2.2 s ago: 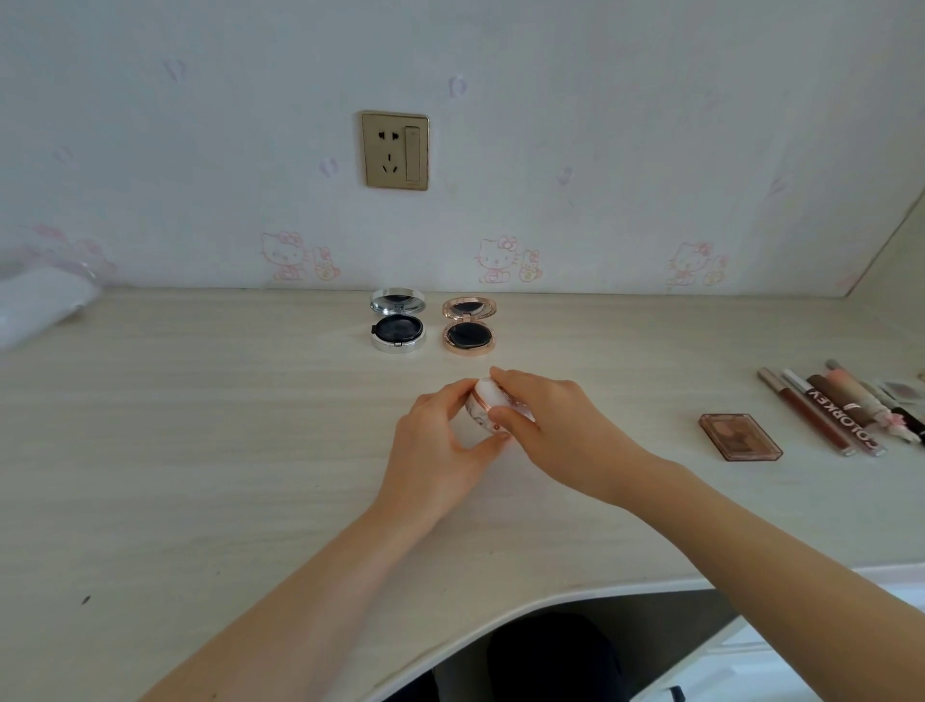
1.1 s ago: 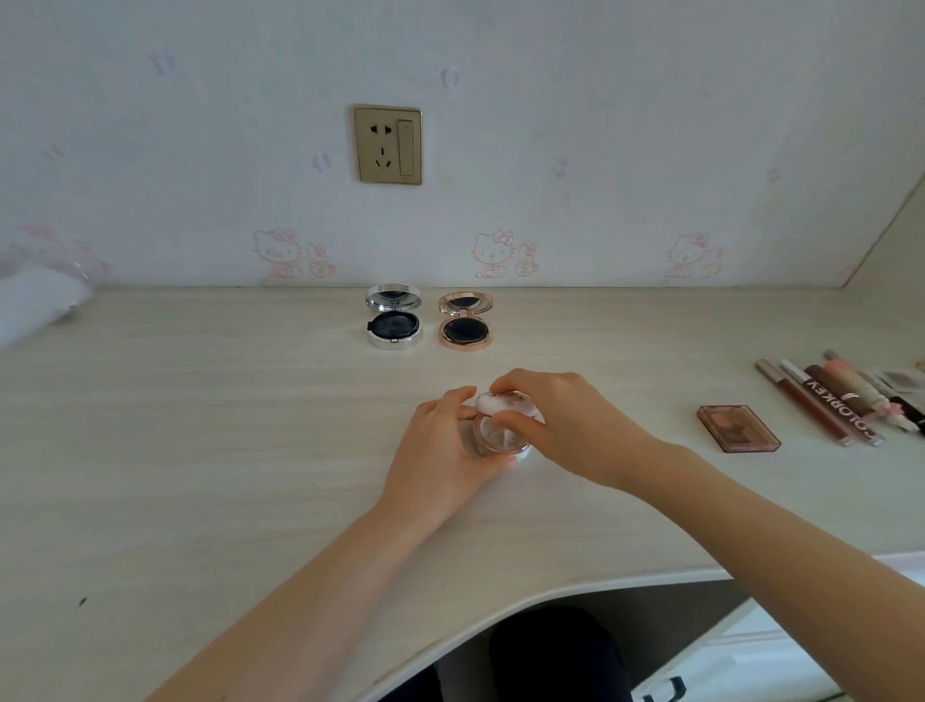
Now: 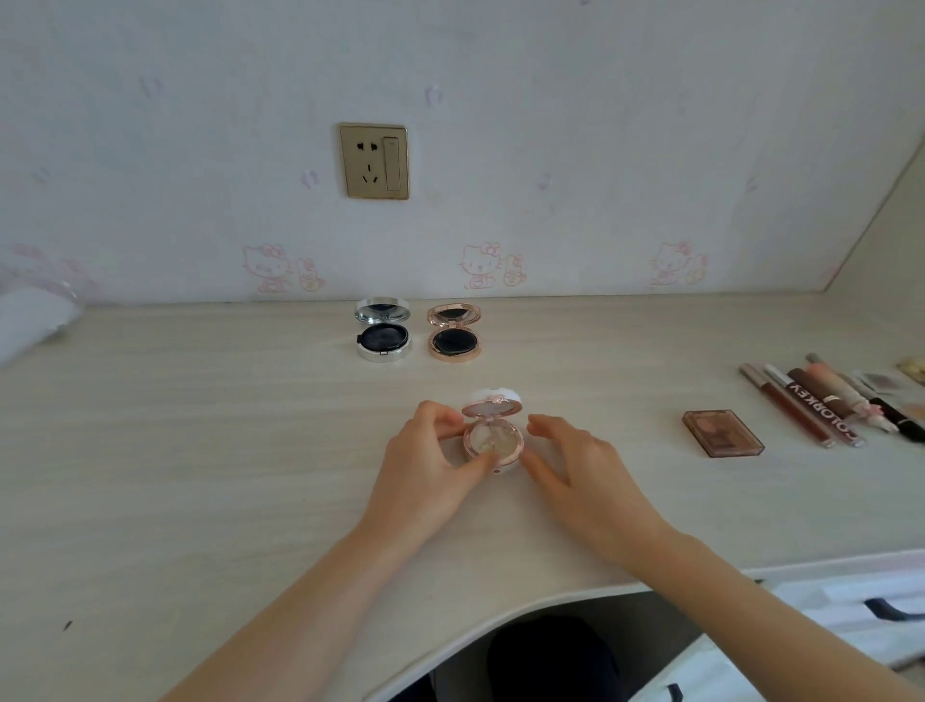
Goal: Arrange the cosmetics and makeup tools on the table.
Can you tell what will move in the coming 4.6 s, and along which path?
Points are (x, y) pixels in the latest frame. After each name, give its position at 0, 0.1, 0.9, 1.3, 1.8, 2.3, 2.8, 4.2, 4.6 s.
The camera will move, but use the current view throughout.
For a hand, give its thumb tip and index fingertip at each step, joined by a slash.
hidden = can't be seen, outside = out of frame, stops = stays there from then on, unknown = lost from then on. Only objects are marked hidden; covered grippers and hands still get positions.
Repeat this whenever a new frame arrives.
round white compact with rose-gold trim: (493, 437) (493, 439) (526, 367) (521, 342) (519, 333) stops
brown four-pan eyeshadow palette: (723, 433) (723, 433) (723, 433) (723, 433) (723, 433) (723, 433) (723, 433) (656, 425) (571, 423)
left hand: (499, 454)/(465, 423) (496, 455)/(476, 432) (522, 376)/(519, 372) (509, 363)/(505, 353) (507, 340)/(505, 334) (520, 368)/(518, 349) (659, 409)/(656, 379) (641, 414)/(630, 381) (555, 418)/(551, 399)
right hand: (523, 447)/(528, 408) (507, 457)/(512, 418) (534, 377)/(535, 359) (529, 352)/(529, 339) (526, 343)/(526, 332) (573, 351)/(573, 328) (731, 399)/(727, 380) (679, 447)/(668, 386) (573, 457)/(575, 375)

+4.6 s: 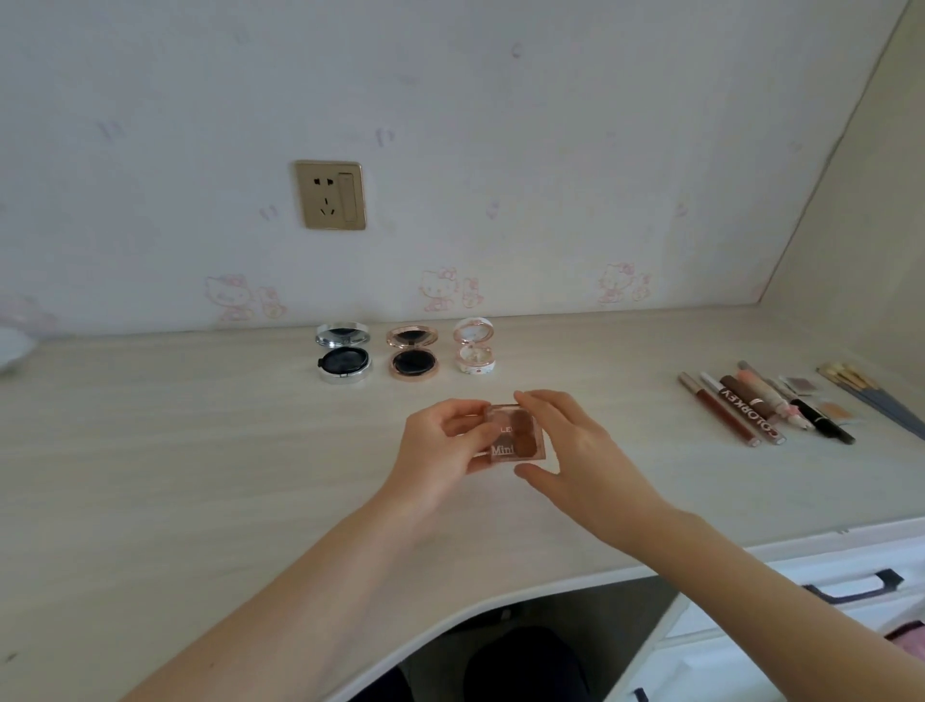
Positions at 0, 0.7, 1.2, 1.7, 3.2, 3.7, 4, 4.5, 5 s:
brown four-pan eyeshadow palette: (515, 433) (424, 434) (417, 461) (421, 469) (421, 467) (382, 439) (353, 422) (340, 406) (341, 405)
left hand: (500, 429)/(496, 411) (409, 410)/(440, 426) (395, 438)/(421, 447) (418, 489)/(414, 456) (405, 487)/(408, 457) (352, 455)/(366, 434) (329, 437)/(337, 423) (317, 421)/(320, 410) (319, 431)/(320, 404)
right hand: (518, 465)/(517, 388) (421, 463)/(412, 400) (436, 437)/(415, 413) (431, 433)/(415, 435) (439, 487)/(442, 450) (402, 451)/(399, 426) (370, 431)/(373, 413) (356, 417)/(361, 404) (389, 421)/(388, 384)

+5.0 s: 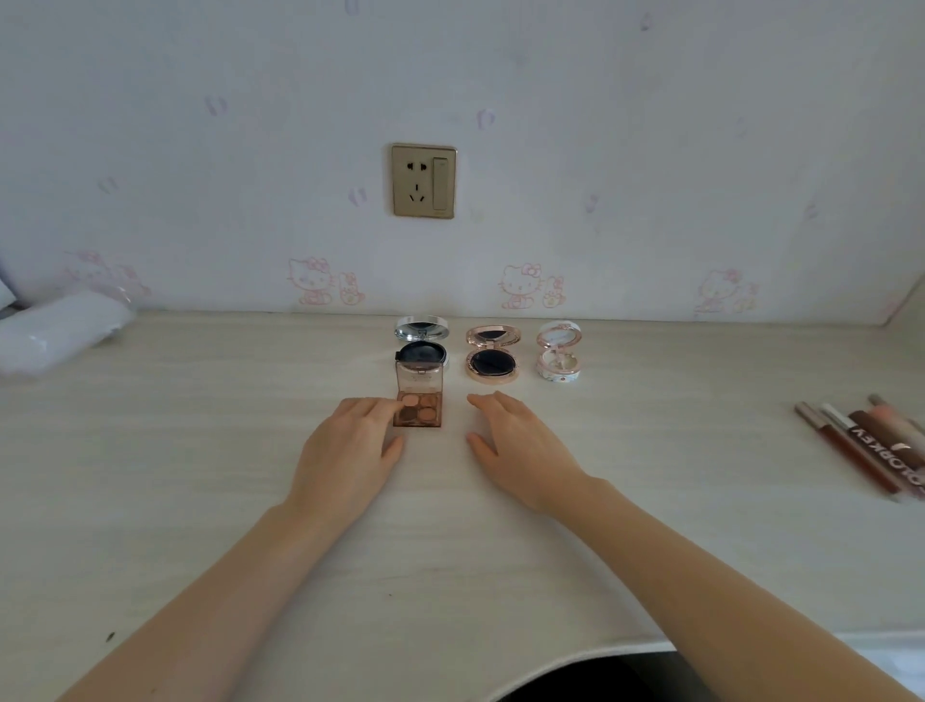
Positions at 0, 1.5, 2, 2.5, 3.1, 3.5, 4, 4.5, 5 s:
mauve eyeshadow in clear square case: outside outside outside outside (920, 411) (813, 446) (689, 452) (614, 455) (587, 478)
left hand: (399, 431)/(401, 401) outside/(921, 392) outside/(919, 419) outside outside/(902, 400) (807, 429)/(799, 431) (686, 432)/(688, 441) (606, 437)/(615, 442) (569, 455)/(571, 449)
right hand: (471, 428)/(471, 387) outside outside outside outside (801, 468)/(807, 410) (683, 475)/(688, 425) (620, 476)/(618, 434) (617, 443)/(600, 444)

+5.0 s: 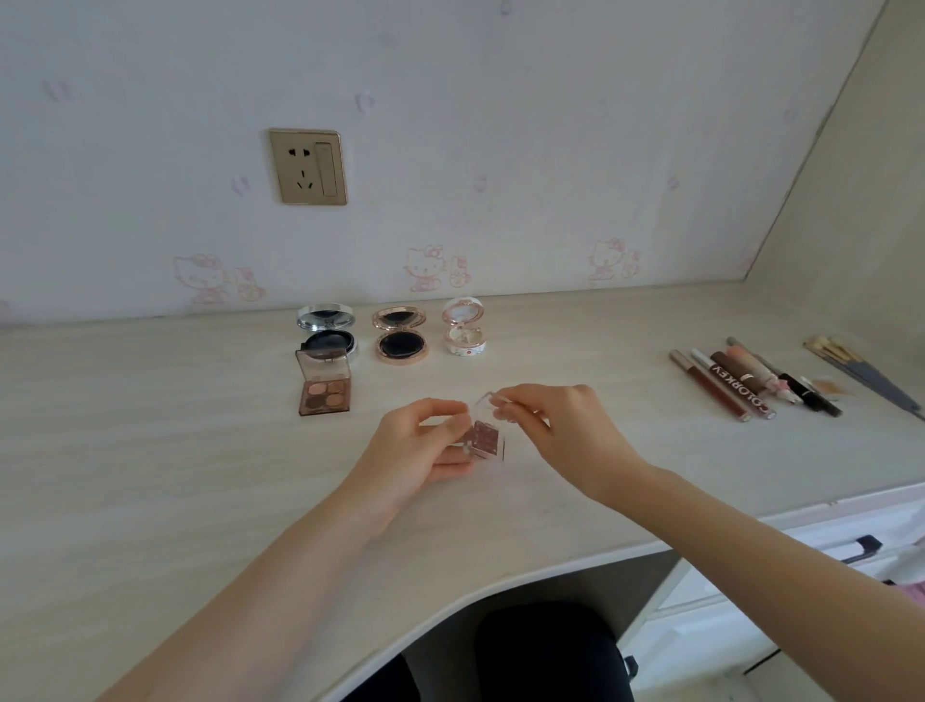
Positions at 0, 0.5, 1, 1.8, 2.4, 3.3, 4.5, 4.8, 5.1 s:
mauve eyeshadow in clear square case: (484, 437) (473, 451) (472, 451) (448, 433) (411, 395) hidden (405, 386) stops
left hand: (465, 418)/(469, 413) (458, 459)/(461, 444) (459, 461)/(460, 446) (433, 439)/(433, 432) (396, 390)/(390, 397) (420, 418)/(428, 401) (803, 371)/(800, 358) (830, 373)/(808, 367) (827, 378)/(801, 382)
right hand: (505, 401)/(493, 404) (474, 413)/(473, 421) (468, 412)/(464, 419) (459, 443)/(468, 422) (429, 399)/(428, 391) (475, 401)/(471, 367) (864, 401)/(854, 381) (858, 392)/(843, 377) (849, 390)/(830, 368)

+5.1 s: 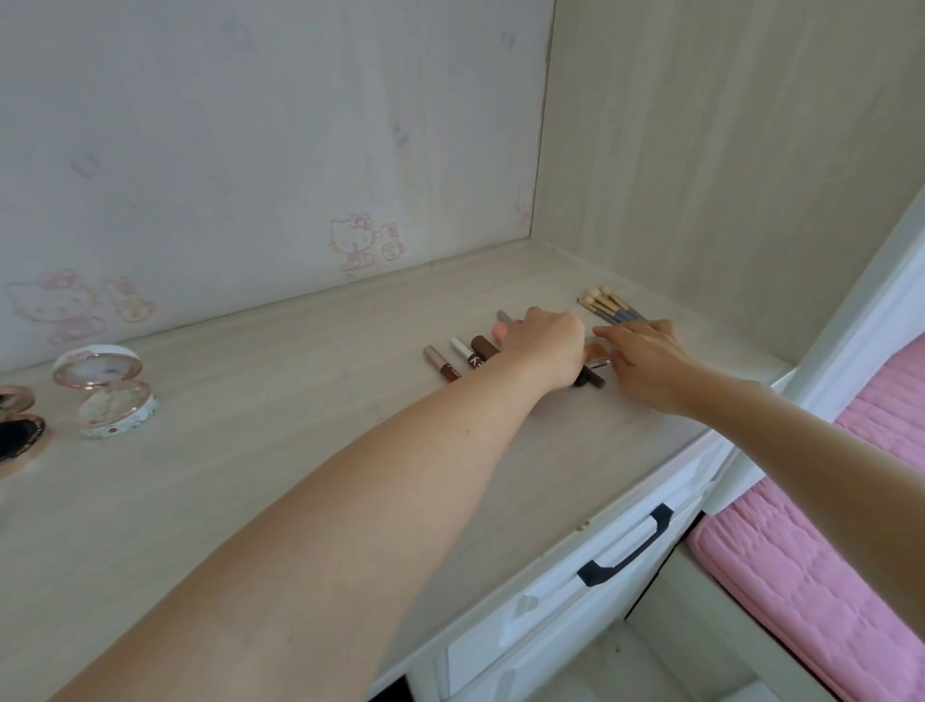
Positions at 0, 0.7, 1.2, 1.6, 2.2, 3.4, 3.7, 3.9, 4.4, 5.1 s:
orange eyeshadow in clear square case: (596, 353) (611, 325) (527, 342) (380, 421) (120, 549) outside outside outside (63, 584) (86, 584)
left hand: (589, 342)/(566, 353) (592, 316)/(612, 303) (503, 339)/(495, 324) (339, 427)/(342, 415) (63, 548)/(69, 539) outside outside outside outside/(7, 599) outside/(30, 617)
right hand: (615, 348)/(598, 326) (626, 330)/(628, 315) (530, 345)/(546, 344) (382, 418)/(403, 405) (155, 591)/(90, 499) outside outside outside (42, 533)/(41, 530) (49, 528)/(59, 535)

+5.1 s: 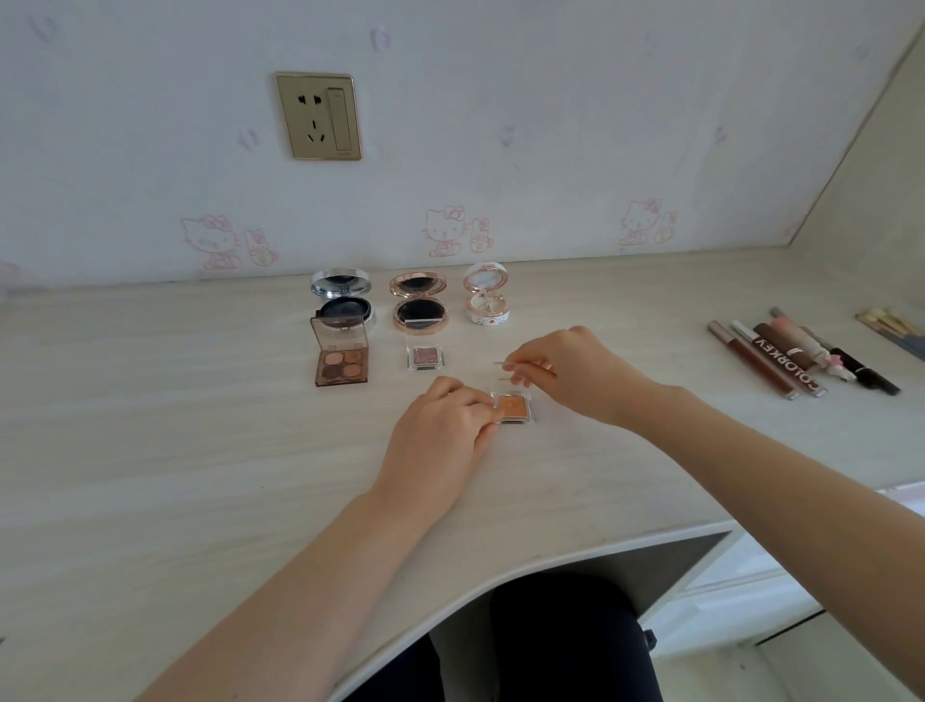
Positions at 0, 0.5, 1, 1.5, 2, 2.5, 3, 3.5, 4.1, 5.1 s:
orange eyeshadow in clear square case: (512, 407) (511, 407) (511, 407) (503, 374) (500, 355) stops
thick brown lipstick tube: (785, 346) (785, 346) (785, 346) (785, 346) (785, 346) (785, 346) (785, 346) (785, 346) (785, 346) (796, 331)
left hand: (497, 417)/(502, 411) (494, 418)/(501, 409) (497, 416)/(502, 401) (490, 376)/(493, 369) (492, 353)/(489, 350) (498, 366)/(495, 352) (607, 381)/(611, 370) (736, 373)/(739, 364) (782, 320)/(752, 311) (777, 319)/(768, 305)
right hand: (514, 364)/(507, 372) (533, 370)/(519, 341) (536, 413)/(531, 392) (526, 374)/(517, 362) (523, 354)/(516, 349) (551, 359)/(546, 343) (690, 389)/(678, 370) (829, 396)/(820, 384) (820, 354)/(817, 345) (825, 356)/(829, 349)

